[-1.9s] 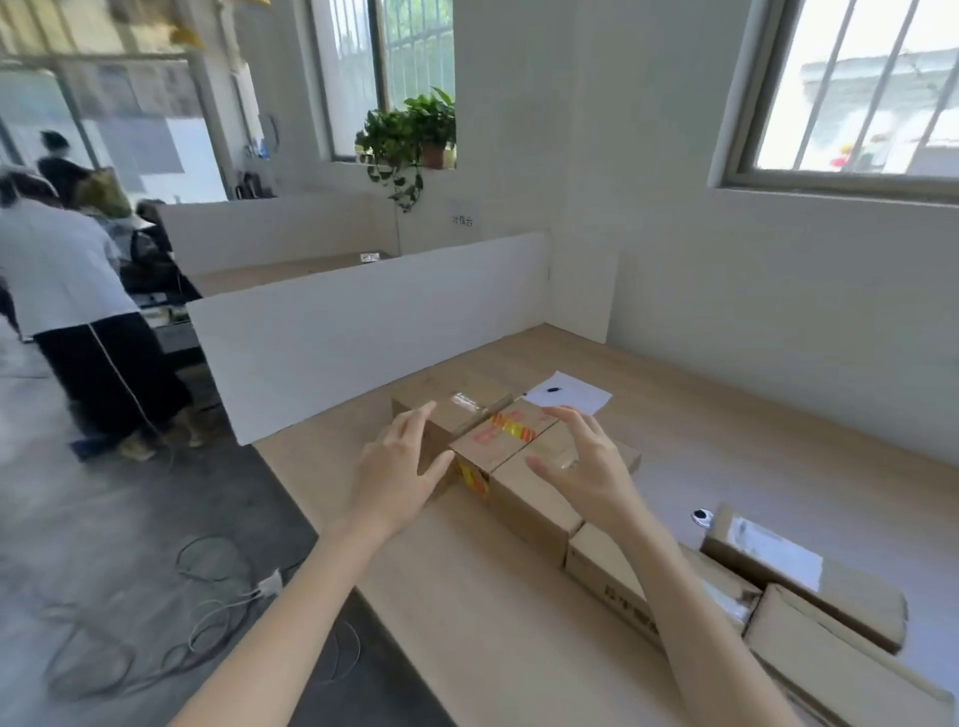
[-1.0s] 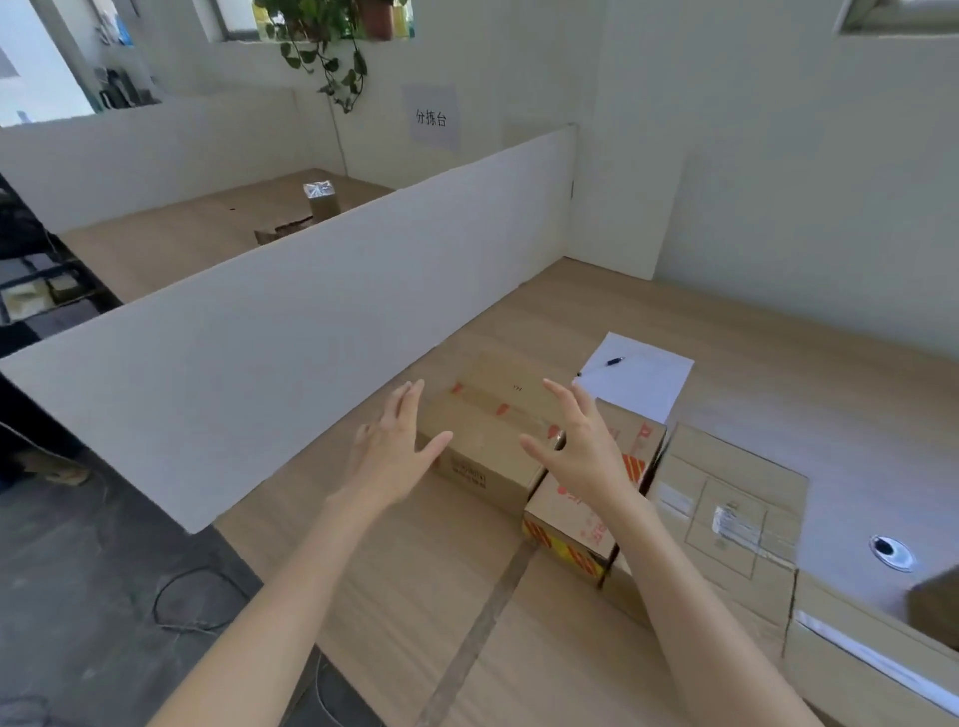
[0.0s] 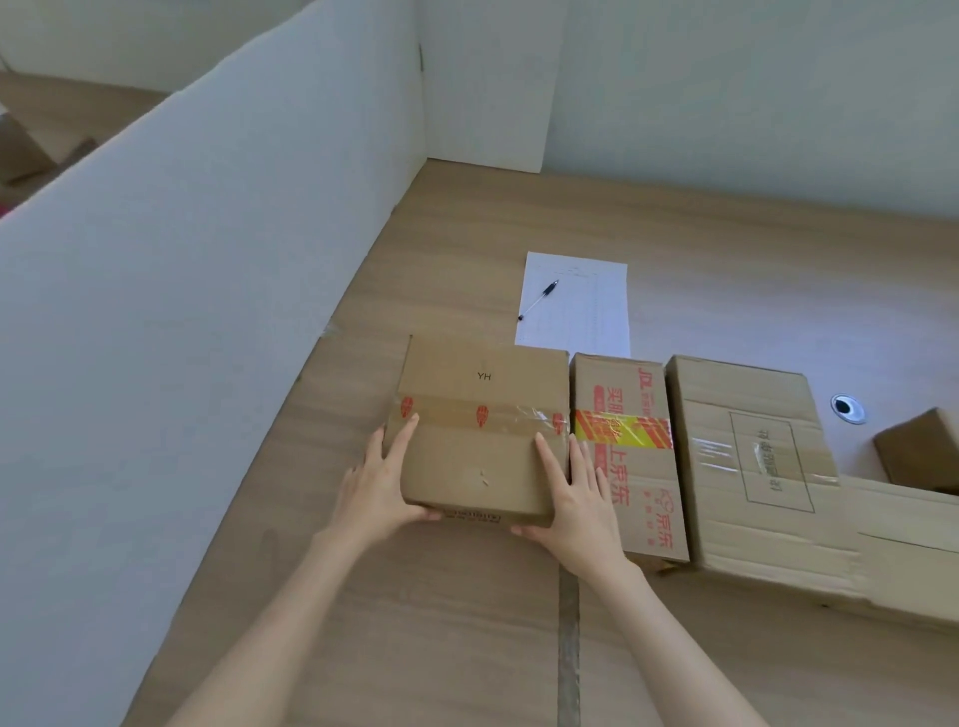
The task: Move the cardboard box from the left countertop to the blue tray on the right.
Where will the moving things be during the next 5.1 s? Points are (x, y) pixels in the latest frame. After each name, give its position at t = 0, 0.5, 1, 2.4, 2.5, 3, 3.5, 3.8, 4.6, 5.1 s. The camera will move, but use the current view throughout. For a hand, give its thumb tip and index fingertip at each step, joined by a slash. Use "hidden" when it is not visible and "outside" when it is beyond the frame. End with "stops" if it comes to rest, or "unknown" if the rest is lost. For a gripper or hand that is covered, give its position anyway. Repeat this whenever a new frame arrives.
wide cardboard box with red logos on clear tape: (479, 427) (472, 433) (465, 381) hidden hidden hidden hidden hidden outside outside
left hand: (446, 515)/(411, 412) (437, 522)/(402, 410) (421, 459)/(382, 342) unknown
right hand: (508, 521)/(546, 428) (508, 514)/(531, 425) (503, 468)/(537, 360) unknown

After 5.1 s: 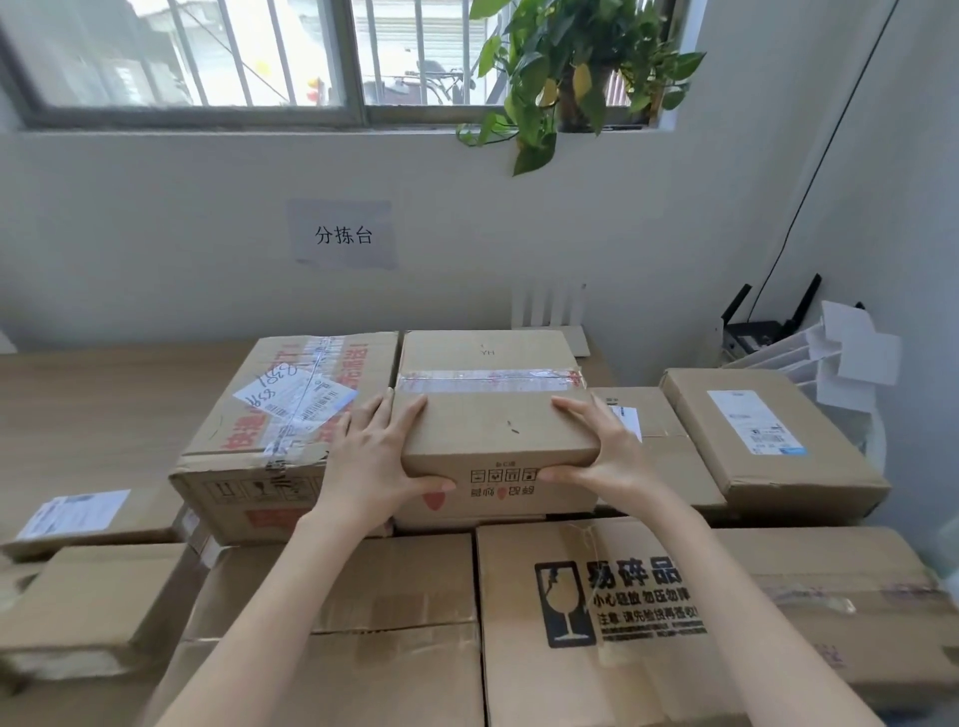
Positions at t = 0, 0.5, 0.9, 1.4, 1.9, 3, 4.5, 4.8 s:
left hand: (458, 482)/(423, 390) (455, 485)/(422, 394) (451, 454)/(420, 391) (205, 433)/(203, 403) outside outside outside outside
right hand: (538, 472)/(553, 395) (535, 475)/(550, 398) (534, 460)/(552, 376) (334, 433)/(337, 361) outside outside outside outside

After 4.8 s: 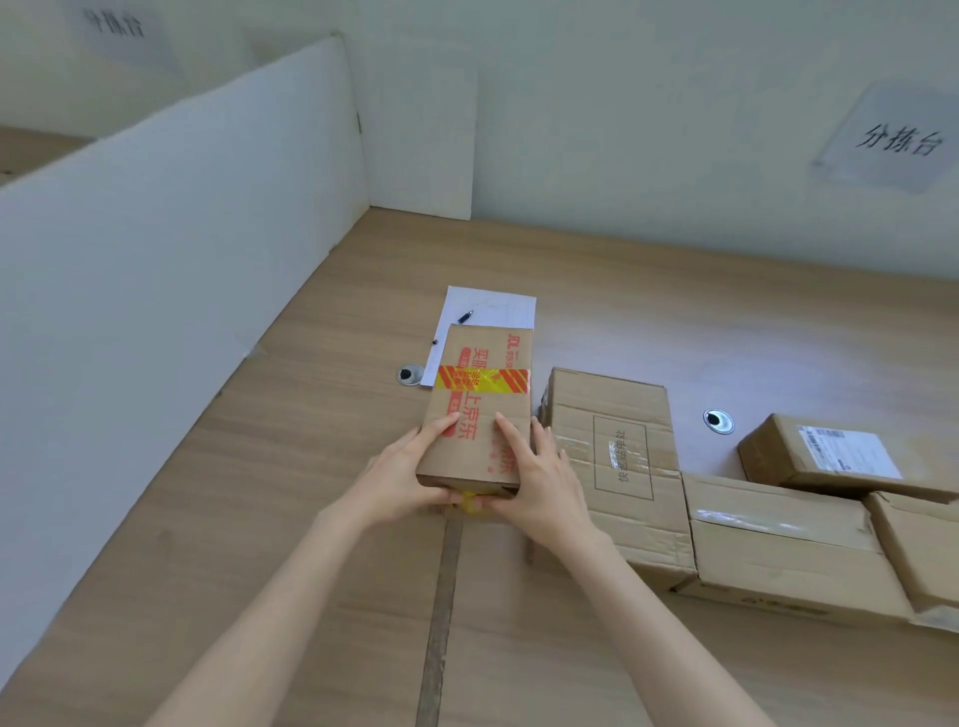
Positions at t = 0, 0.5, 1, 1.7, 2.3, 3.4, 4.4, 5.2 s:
narrow cardboard box with yellow-red striped tape: (479, 411) (572, 300) outside hidden hidden outside outside outside
left hand: (461, 495)/(462, 410) (557, 371)/(547, 251) outside unknown
right hand: (468, 497)/(500, 410) (579, 363)/(617, 270) outside unknown

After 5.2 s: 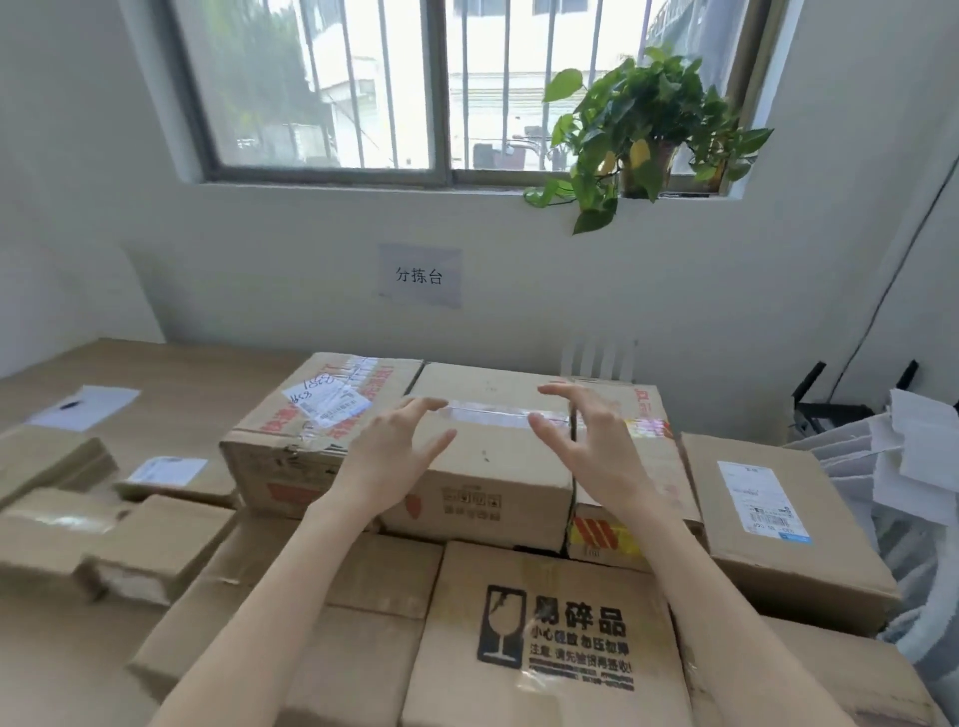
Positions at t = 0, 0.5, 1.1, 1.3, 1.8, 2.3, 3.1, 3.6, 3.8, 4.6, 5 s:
plain cardboard box with printed rectangle: (37, 462) (37, 462) (37, 462) (37, 462) (37, 462) (37, 462) outside outside outside outside outside
left hand: (453, 426)/(448, 400) outside outside outside outside outside outside outside outside outside outside
right hand: (530, 415)/(538, 386) (82, 433)/(101, 404) outside outside outside outside outside outside outside outside outside

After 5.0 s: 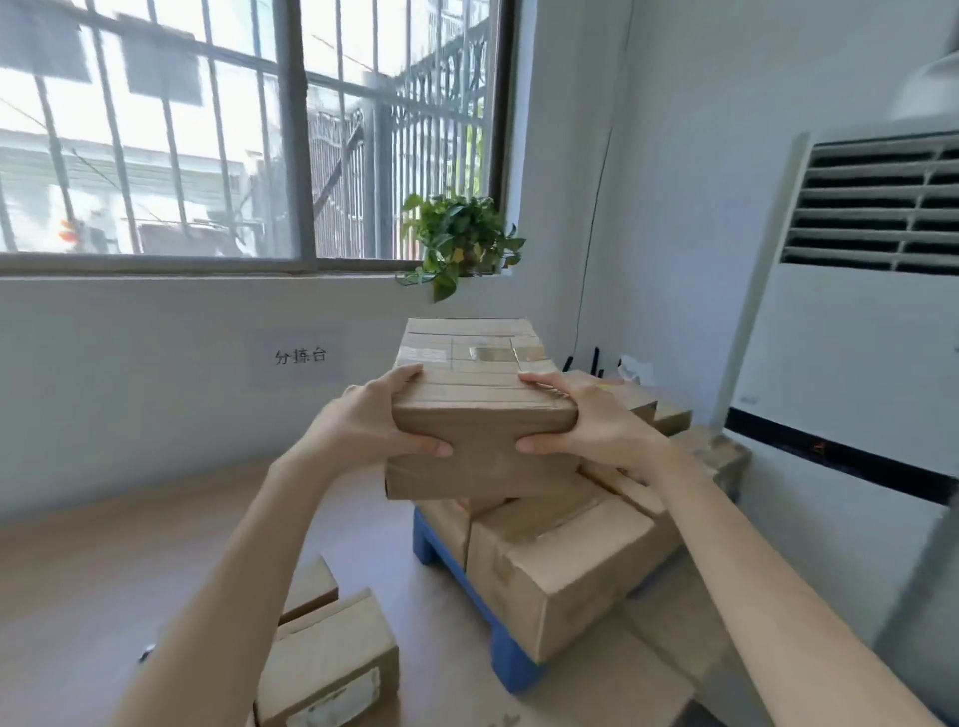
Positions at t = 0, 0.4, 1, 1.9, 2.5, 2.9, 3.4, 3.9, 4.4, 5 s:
plain cardboard box with printed rectangle: (479, 405) (628, 398) (668, 363) (657, 373) (621, 399) (615, 402) (623, 397) (630, 382) stops
left hand: (453, 452)/(425, 360) (629, 425)/(601, 351) (681, 373)/(652, 327) (699, 382)/(667, 348) (671, 398)/(642, 369) (671, 401)/(642, 371) (675, 378)/(640, 359) (618, 368)/(599, 347) (497, 445)/(461, 415) (199, 647)/(114, 631)
right hand: (516, 442)/(519, 371) (686, 427)/(683, 368) (716, 379)/(709, 339) (721, 379)/(699, 344) (688, 397)/(665, 370) (688, 402)/(662, 374) (685, 374)/(668, 353) (637, 361)/(625, 338) (520, 417)/(499, 391) (290, 567)/(264, 524)

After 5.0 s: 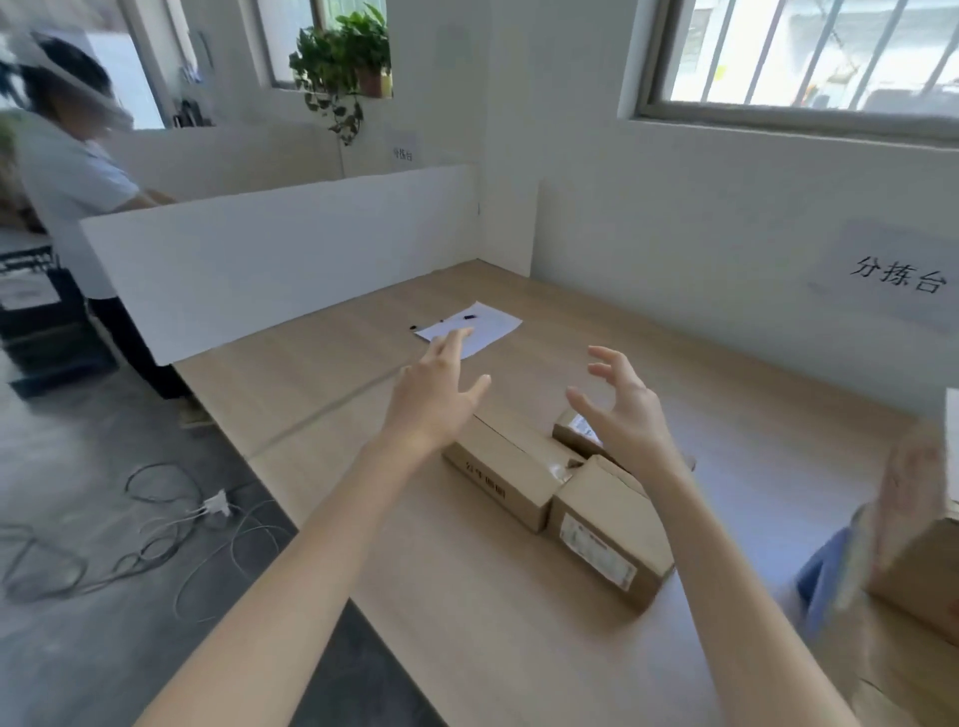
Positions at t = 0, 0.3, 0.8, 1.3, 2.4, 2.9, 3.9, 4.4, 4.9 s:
long cardboard box with black lettering and clear tape: (506, 462) (506, 462) (506, 462) (508, 447) (513, 299) (592, 251) outside outside outside
left hand: (486, 369)/(469, 324) (468, 378)/(458, 340) (465, 442)/(466, 397) (463, 460)/(481, 410) (473, 308)/(486, 264) (537, 261)/(556, 203) outside/(941, 515) outside outside
right hand: (572, 385)/(590, 345) (533, 397)/(561, 365) (520, 476)/(560, 455) (518, 503)/(564, 460) (535, 338)/(588, 301) (624, 298)/(705, 251) outside outside outside

